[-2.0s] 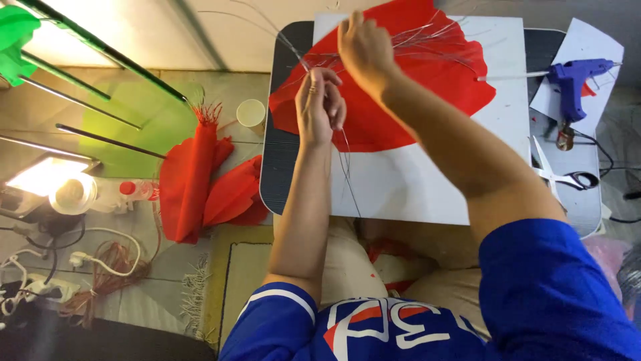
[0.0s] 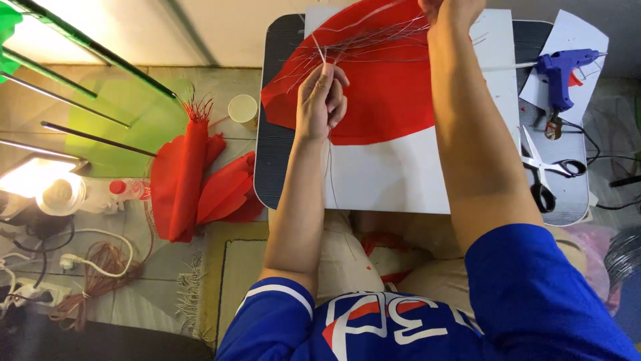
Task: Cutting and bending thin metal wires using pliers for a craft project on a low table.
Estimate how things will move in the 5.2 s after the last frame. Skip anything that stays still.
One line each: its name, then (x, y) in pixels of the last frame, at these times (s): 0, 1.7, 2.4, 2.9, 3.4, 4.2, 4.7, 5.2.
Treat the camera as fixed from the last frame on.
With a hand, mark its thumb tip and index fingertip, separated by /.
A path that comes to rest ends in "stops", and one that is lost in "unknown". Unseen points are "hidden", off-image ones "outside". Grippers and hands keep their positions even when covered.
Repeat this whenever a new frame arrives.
small bunch of cut thin wires: (327, 72) (392, 54) (375, 41) hidden hidden hidden hidden hidden
left hand: (322, 67)/(344, 81) (366, 93)/(379, 100) (358, 57)/(355, 45) (377, 67)/(383, 55) stops
right hand: outside outside (521, 221)/(525, 214) (568, 277)/(588, 285) (568, 281)/(589, 291) (498, 335)/(497, 348) unknown

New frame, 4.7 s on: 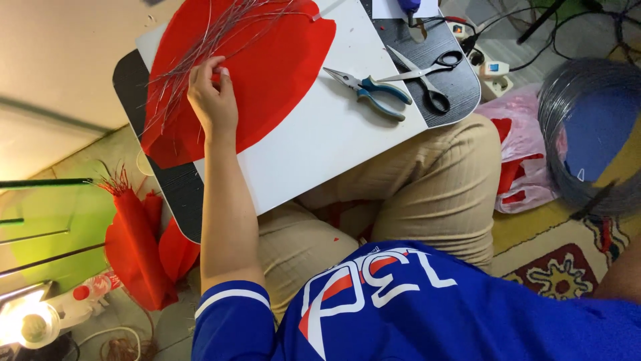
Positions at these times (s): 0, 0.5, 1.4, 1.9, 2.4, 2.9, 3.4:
large coil of gray wire: (598, 135) (598, 135) (586, 126) stops
left hand: (223, 68)/(222, 57) (221, 71)/(222, 59) (220, 73)/(220, 61) (225, 71)/(226, 59) (229, 68)/(231, 57) (225, 66)/(224, 54) (254, 62)/(254, 48)

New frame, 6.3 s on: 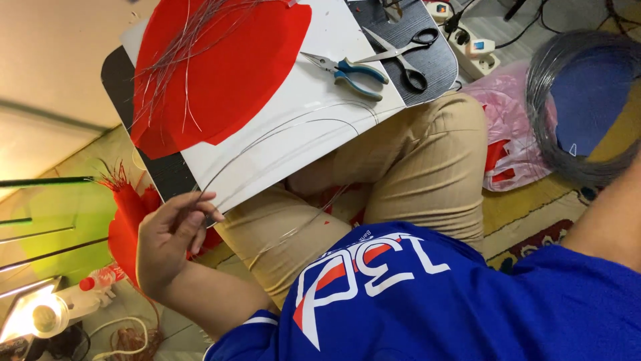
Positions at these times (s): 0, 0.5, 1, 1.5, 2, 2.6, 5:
bunch of long curved wires: (275, 135) (285, 136) (310, 185) (317, 175) (317, 177) (294, 167) hidden
left hand: (199, 215)/(207, 194) (200, 221)/(209, 200) (200, 238)/(210, 222) (204, 264)/(218, 249) (208, 266)/(221, 244) (204, 266)/(211, 235) (540, 176)/(583, 133)

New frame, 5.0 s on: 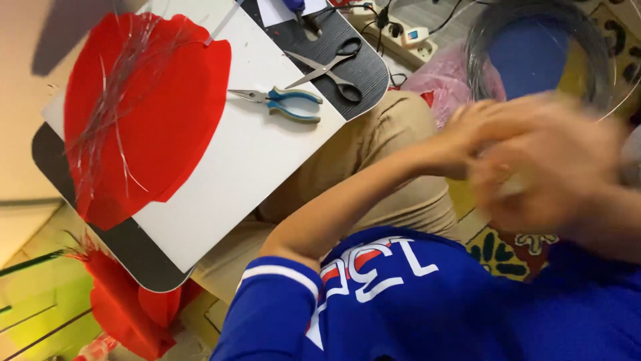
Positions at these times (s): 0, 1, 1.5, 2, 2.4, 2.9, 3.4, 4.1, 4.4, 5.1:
single thin silver wire: hidden (309, 198) (254, 183) (287, 217) (322, 254) (274, 227) (246, 190) (288, 178) (281, 162) (270, 160)
left hand: (501, 154)/(532, 104) (180, 258)/(192, 244) (117, 275)/(110, 275) (253, 258)/(240, 258) (291, 225)/(288, 223) (249, 197)/(250, 194) (231, 185)/(238, 190) (202, 140)/(198, 139) (180, 105)/(173, 102) (132, 90)/(119, 77)
right hand: (489, 172)/(482, 163) (501, 136)/(506, 137) (486, 141)/(488, 141) (466, 166)/(434, 159) (280, 110)/(263, 133) (260, 172)/(236, 174) (245, 158)/(234, 169) (215, 146)/(218, 147) (209, 114)/(213, 118) (184, 83)/(192, 86)

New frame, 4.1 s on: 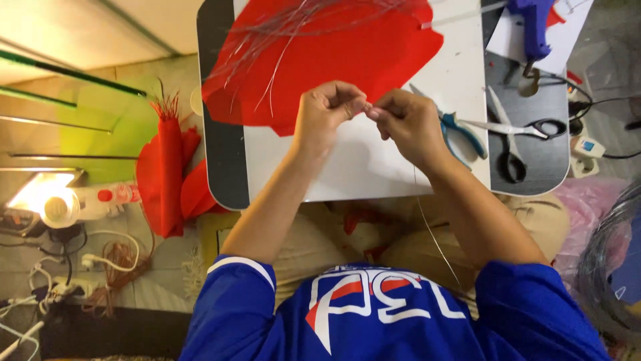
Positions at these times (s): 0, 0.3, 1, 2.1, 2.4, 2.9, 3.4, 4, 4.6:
single thin silver wire: (417, 196) (420, 175) (415, 167) (419, 166) (414, 171) (379, 177) (417, 171) (406, 178) (399, 178)
single thin silver wire: hidden hidden hidden (366, 10) (370, 2) outside (397, 62) (408, 44) (394, 64)
left hand: (371, 103)/(366, 98) (378, 56)/(375, 48) (332, 1)/outside (345, 14)/(344, 11) (343, 1)/(346, 4) outside (391, 101)/(394, 100) (395, 73)/(394, 51) (383, 23)/(390, 26)
right hand: (370, 114)/(372, 117) (387, 80)/(388, 86) (404, 39)/(408, 48) (394, 57)/(397, 63) (396, 45)/(401, 54) (384, 59)/(388, 66) (430, 38)/(420, 40) (407, 57)/(405, 62) (397, 71)/(393, 78)

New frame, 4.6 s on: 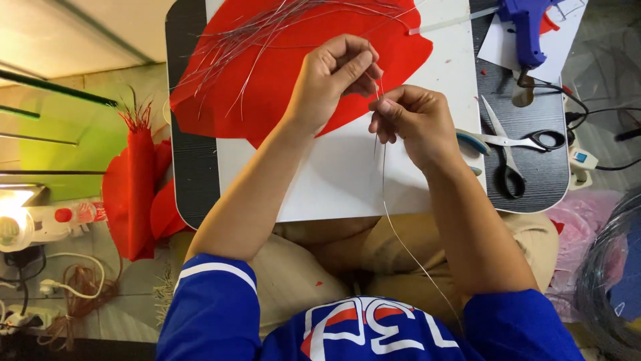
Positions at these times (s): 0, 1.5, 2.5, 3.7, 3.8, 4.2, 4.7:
single thin silver wire: (386, 206) (392, 203) (377, 207) (378, 202) (376, 202) (378, 203) (338, 189)
single thin silver wire: (378, 95) (421, 199) (418, 204) (412, 204) (411, 204) (411, 207) (397, 207)
left hand: (366, 57)/(373, 60) (383, 80)/(390, 76) (381, 91)/(384, 78) (379, 73)/(377, 66) (379, 74)/(377, 66) (380, 75)/(378, 66) (374, 68)/(374, 61)
right hand: (381, 101)/(378, 107) (387, 91)/(384, 90) (384, 94)/(381, 106) (380, 105)/(374, 108) stops

